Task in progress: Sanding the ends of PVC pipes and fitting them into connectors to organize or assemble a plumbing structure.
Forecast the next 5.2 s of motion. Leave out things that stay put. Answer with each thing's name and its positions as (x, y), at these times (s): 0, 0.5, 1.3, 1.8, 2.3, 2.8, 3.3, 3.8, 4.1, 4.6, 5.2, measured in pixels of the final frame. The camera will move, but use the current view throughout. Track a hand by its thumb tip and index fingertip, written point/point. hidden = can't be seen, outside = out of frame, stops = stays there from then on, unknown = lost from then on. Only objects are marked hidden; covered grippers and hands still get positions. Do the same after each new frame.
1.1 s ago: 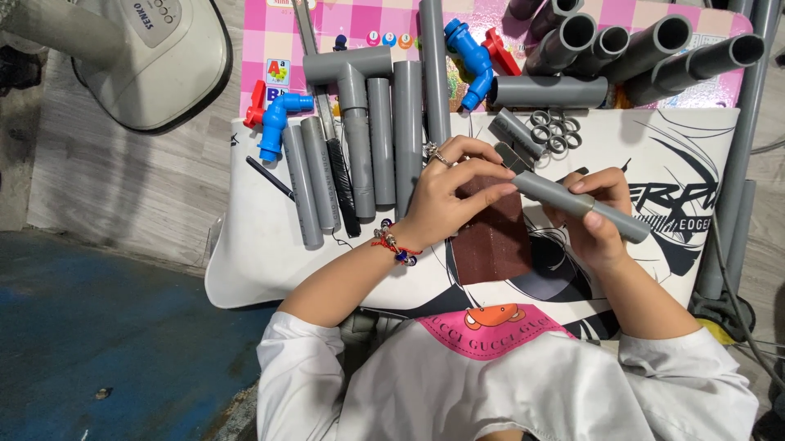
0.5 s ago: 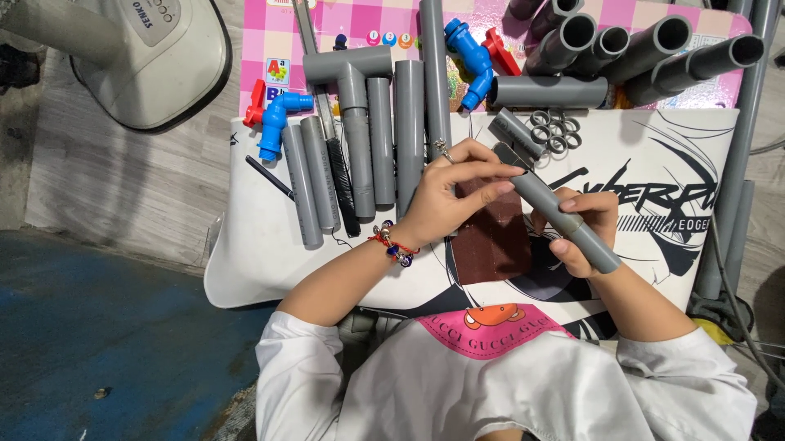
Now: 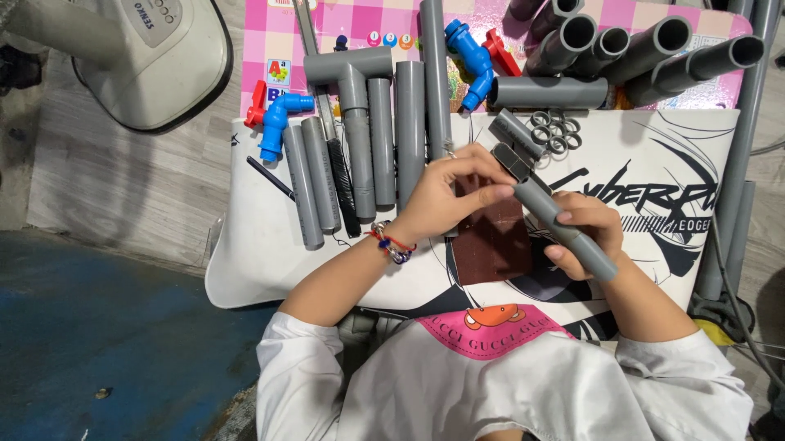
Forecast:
gray PVC pipe with socket joint: (565, 229) (589, 238) (572, 234) (591, 238) (591, 240) (594, 218) (594, 215) (595, 215) (593, 216) (625, 210) (576, 188)
left hand: (507, 196)/(509, 185) (508, 208)/(511, 206) (501, 188)/(506, 189) (495, 181)/(501, 183) (513, 216)/(503, 225) (514, 223)/(504, 239) (507, 223)/(501, 238) (508, 224)/(505, 236) (515, 225)/(502, 236) (511, 222)/(495, 237) (528, 201)/(542, 183)
right hand: (546, 245)/(563, 219) (579, 246)/(574, 222) (554, 235)/(554, 217) (579, 243)/(577, 222) (582, 250)/(570, 224) (600, 223)/(575, 206) (602, 218)/(574, 203) (602, 217)/(574, 202) (599, 219)/(571, 201) (640, 215)/(610, 197) (578, 194)/(574, 150)

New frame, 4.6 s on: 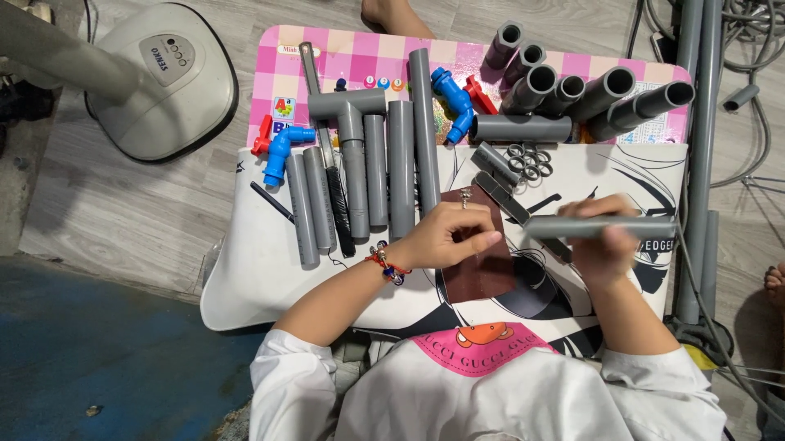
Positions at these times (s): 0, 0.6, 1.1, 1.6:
gray PVC pipe with socket joint: (599, 227) (555, 208) (479, 144) (457, 137)
left hand: (496, 234)/(483, 248) (512, 218)/(525, 204) (481, 180)/(492, 151) (470, 169)/(476, 139)
right hand: (611, 230)/(585, 216) (557, 213)/(552, 176) (526, 219)/(534, 212) (535, 212)/(543, 196)

